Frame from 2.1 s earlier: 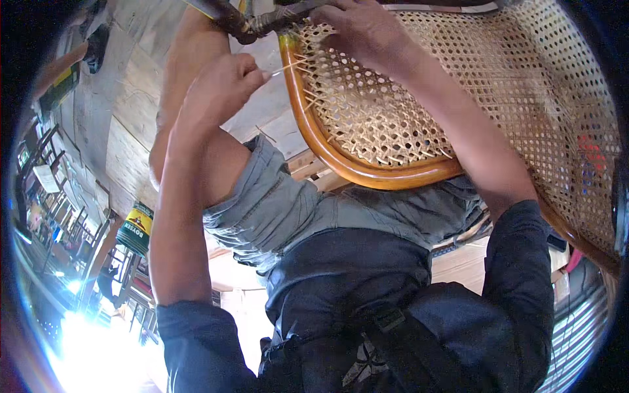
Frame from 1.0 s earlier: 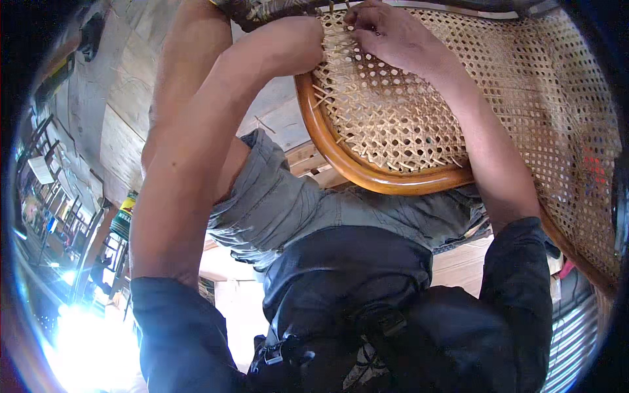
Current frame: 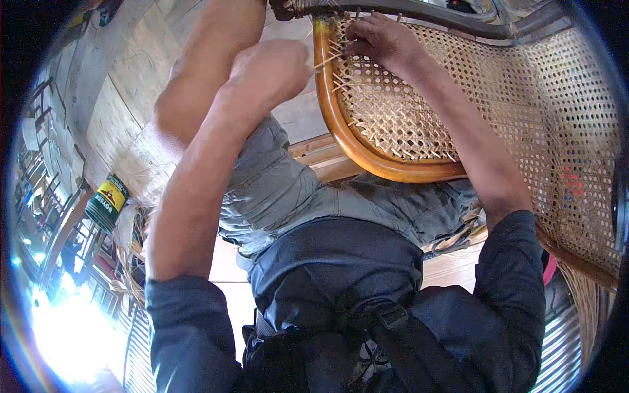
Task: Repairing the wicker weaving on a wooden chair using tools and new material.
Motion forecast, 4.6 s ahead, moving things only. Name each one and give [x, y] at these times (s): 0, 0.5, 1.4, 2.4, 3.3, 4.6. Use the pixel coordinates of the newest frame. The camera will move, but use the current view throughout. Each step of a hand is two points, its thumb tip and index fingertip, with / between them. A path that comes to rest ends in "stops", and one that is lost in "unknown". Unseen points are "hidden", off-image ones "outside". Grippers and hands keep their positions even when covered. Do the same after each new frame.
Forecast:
small metal blade tool: hidden [250, 48] [338, 40] [342, 56] [340, 69] hidden
thin rattan strand: [329, 60] [264, 13] hidden hidden hidden hidden
left hand: [303, 68]/[287, 70] [252, 64]/[241, 67] [335, 56]/[327, 63] [343, 69]/[327, 78] [333, 72]/[325, 75] [349, 41]/[350, 43]
right hand: [355, 44]/[353, 32] [370, 44]/[366, 34] [354, 42]/[351, 34] [358, 60]/[352, 51] [355, 67]/[342, 59] [372, 45]/[370, 43]

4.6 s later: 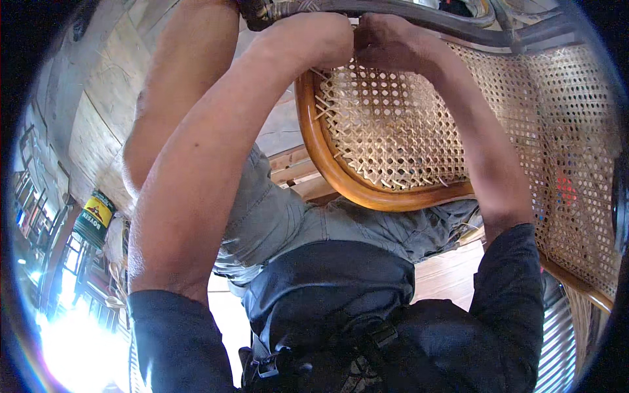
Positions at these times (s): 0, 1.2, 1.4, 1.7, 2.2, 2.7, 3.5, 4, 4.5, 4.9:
small metal blade tool: hidden hidden hidden [295, 40] [326, 50] [321, 46] [313, 38] [327, 51] [337, 58] [303, 73]
left hand: [334, 49]/[336, 50] [333, 56]/[325, 58] [328, 52]/[316, 50] [295, 51]/[280, 50] [319, 47]/[299, 44] [333, 49]/[321, 50] [324, 49]/[293, 52] [327, 68]/[313, 76] [328, 74]/[311, 78] [290, 70]/[279, 76]
right hand: [360, 53]/[357, 50] [363, 58]/[353, 55] [361, 43]/[356, 42] [380, 39]/[369, 31] [395, 52]/[380, 38] [362, 46]/[361, 46] [378, 34]/[382, 35] [377, 24]/[375, 27] [358, 39]/[353, 38] [342, 75]/[335, 68]

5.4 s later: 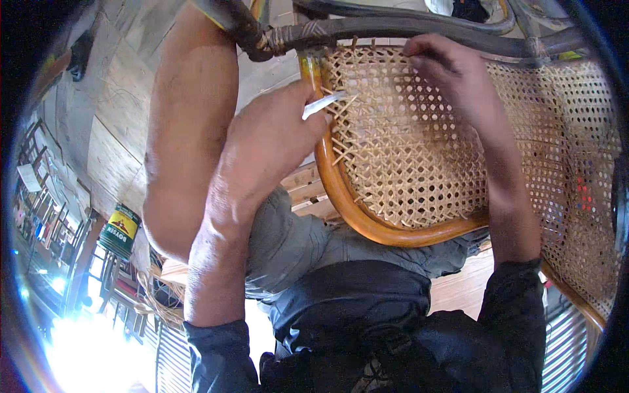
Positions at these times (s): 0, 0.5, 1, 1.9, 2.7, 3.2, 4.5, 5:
small metal blade tool: [321, 104] [351, 94] [329, 88] [309, 104] [290, 79] [314, 93] [342, 100] hidden
left hand: [322, 112]/[303, 106] [350, 107]/[324, 111] [327, 107]/[316, 115] [285, 104]/[281, 110] [261, 82]/[261, 84] [289, 89]/[282, 91] [319, 95]/[309, 94] [320, 86]/[322, 85]
right hand: [411, 62]/[406, 52] [405, 47]/[409, 40] [405, 49]/[402, 40] [365, 75]/[358, 67] [354, 97]/[346, 89] [351, 90]/[351, 86] [366, 99]/[366, 89] [368, 75]/[369, 70]

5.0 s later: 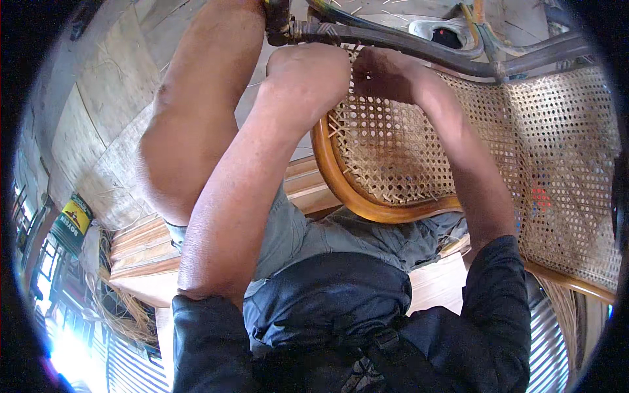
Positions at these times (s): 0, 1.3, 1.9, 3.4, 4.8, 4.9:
small metal blade tool: hidden [332, 86] hidden [325, 71] [321, 85] [315, 89]
left hand: [327, 75]/[324, 76] [326, 87]/[311, 94] [315, 78]/[292, 80] [325, 84]/[312, 84] [319, 103]/[313, 93] [323, 107]/[316, 106]
right hand: [359, 79]/[359, 76] [347, 67]/[337, 68] [372, 73]/[359, 62] [368, 57]/[364, 52] [365, 83]/[362, 77] [362, 92]/[359, 84]

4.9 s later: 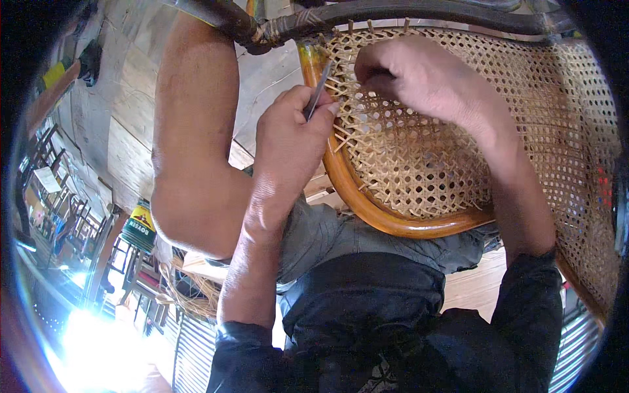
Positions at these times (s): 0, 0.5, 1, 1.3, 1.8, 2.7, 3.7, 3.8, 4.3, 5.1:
small metal blade tool: [318, 88] [306, 97] [324, 86] [332, 86] [338, 87] [314, 24] [353, 104] [355, 104] [355, 100] [365, 100]
left hand: [330, 107]/[325, 106] [324, 93]/[327, 106] [333, 102]/[328, 99] [332, 105]/[328, 99] [337, 100]/[329, 97] [365, 44]/[380, 32] [328, 94]/[332, 87] [329, 96]/[333, 87] stops
right hand: [373, 79]/[369, 69] [360, 93]/[352, 83] [363, 100]/[354, 86] [355, 96]/[354, 84] [361, 88]/[351, 80] [373, 89]/[364, 63] [375, 119]/[382, 117] [370, 116]/[384, 116] [370, 109]/[383, 109] [383, 112]/[392, 111]

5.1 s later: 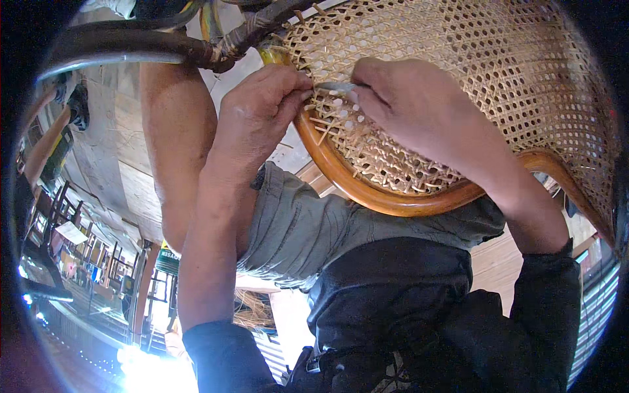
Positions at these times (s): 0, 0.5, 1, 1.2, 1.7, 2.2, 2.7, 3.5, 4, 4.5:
small metal blade tool: [337, 86] [334, 95] [330, 91] [330, 91] [325, 87] [326, 91] [328, 90] [321, 91] [365, 31] [336, 35]
left hand: [301, 96]/[304, 82] [303, 95]/[305, 83] [301, 95]/[305, 83] [304, 93]/[306, 82] [299, 93]/[302, 82] [300, 91]/[301, 81] [303, 90]/[304, 80] [301, 89]/[303, 80] [295, 114]/[307, 93] [295, 88]/[297, 87]
right hand: [358, 93]/[370, 89] [352, 96]/[367, 94] [355, 89]/[366, 87] [354, 91]/[367, 89] [343, 89]/[362, 77] [346, 94]/[362, 88] [346, 89]/[359, 84] [345, 86]/[349, 75] [382, 40]/[398, 44] [339, 48]/[359, 44]

